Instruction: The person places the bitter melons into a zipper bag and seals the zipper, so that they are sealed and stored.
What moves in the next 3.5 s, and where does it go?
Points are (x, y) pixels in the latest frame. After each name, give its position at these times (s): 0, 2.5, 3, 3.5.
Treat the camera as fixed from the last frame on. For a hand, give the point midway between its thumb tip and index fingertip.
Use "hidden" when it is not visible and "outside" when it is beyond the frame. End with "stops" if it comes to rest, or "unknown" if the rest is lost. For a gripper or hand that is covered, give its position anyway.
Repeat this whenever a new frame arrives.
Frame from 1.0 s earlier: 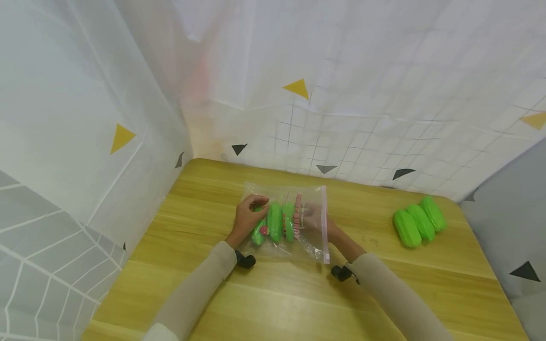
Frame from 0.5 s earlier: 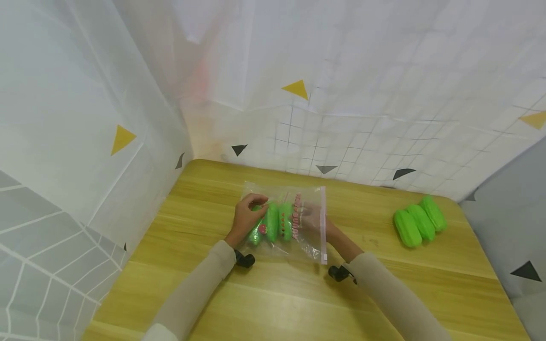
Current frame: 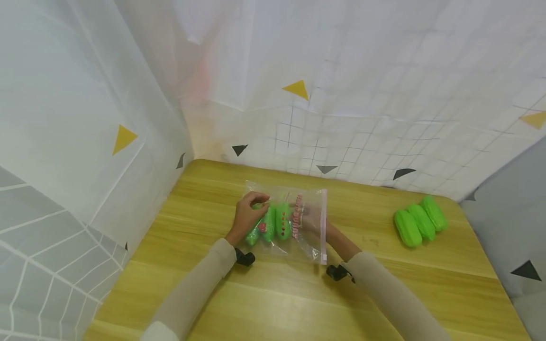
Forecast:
green bitter melon: (284, 222) (272, 230) (278, 228) (278, 228)
right hand: (297, 212) (293, 223) (295, 219) (318, 223)

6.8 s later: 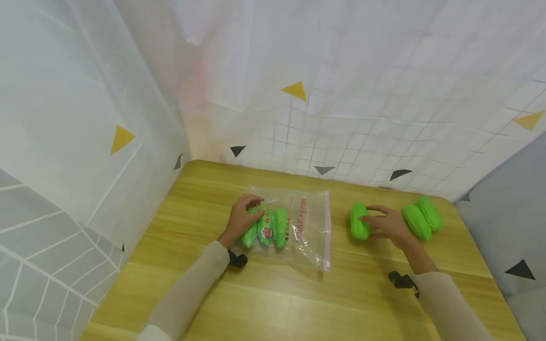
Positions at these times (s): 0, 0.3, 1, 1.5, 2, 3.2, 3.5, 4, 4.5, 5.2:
green bitter melon: (359, 222) (356, 224) (355, 226) (353, 230) (357, 210) (353, 225) (353, 225) (352, 221) (338, 222) (318, 223)
right hand: (371, 212) (366, 215) (366, 219) (363, 223) (364, 210) (366, 212) (363, 213) (361, 212) (348, 213) (330, 212)

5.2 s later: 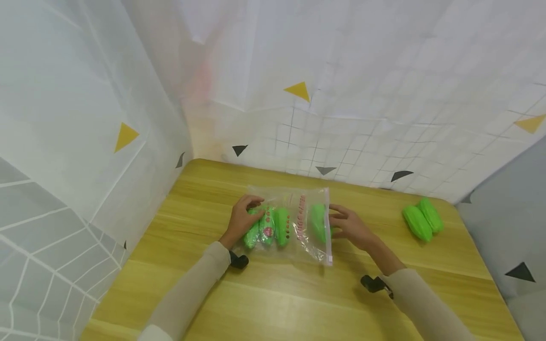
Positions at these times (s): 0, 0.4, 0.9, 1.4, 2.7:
green bitter melon: (320, 223) (309, 228) (299, 229) (295, 229) (292, 227)
right hand: (331, 212) (317, 218) (313, 218) stops

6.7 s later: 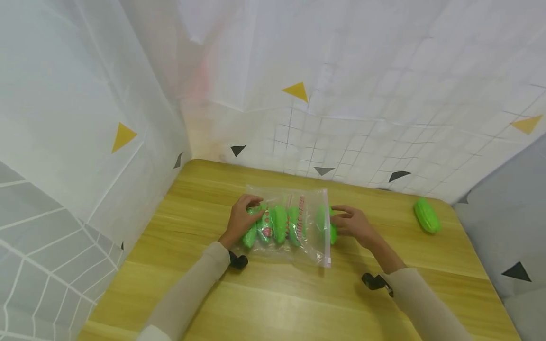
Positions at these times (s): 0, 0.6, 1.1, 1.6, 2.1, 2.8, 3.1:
green bitter melon: (328, 224) (314, 227) (312, 227) stops
right hand: (336, 213) (323, 215) (320, 215) (318, 212) (316, 214) (317, 217) (325, 216)

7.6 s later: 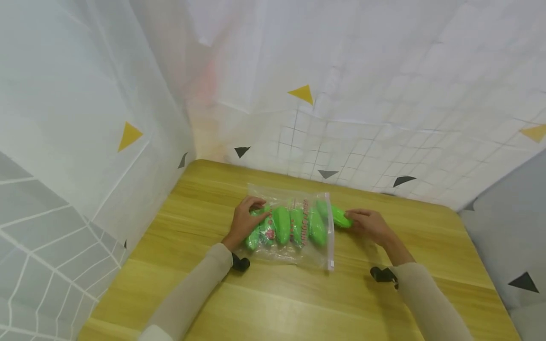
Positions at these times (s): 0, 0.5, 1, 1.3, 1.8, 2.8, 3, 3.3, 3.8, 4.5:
green bitter melon: (282, 225) (282, 225) (282, 225) (282, 225) (282, 225) (282, 225) (282, 225) (282, 225) (285, 223) (295, 225)
green bitter melon: (297, 227) (297, 227) (297, 227) (297, 227) (297, 227) (297, 227) (297, 227) (297, 227) (300, 227) (311, 224)
green bitter melon: (317, 228) (317, 228) (317, 228) (317, 228) (317, 228) (317, 228) (317, 228) (317, 228) (318, 232) (327, 221)
green bitter melon: (334, 214) (327, 207) (317, 206) (312, 204) (304, 200) stops
left hand: (273, 208) (276, 209) (276, 209) (276, 209) (276, 209) (276, 208) (275, 206) (270, 196) (257, 196) (257, 197)
right hand: (353, 213) (347, 205) (340, 208) (333, 206) (326, 203) (328, 204) (336, 204) (342, 214) (334, 240) (343, 227)

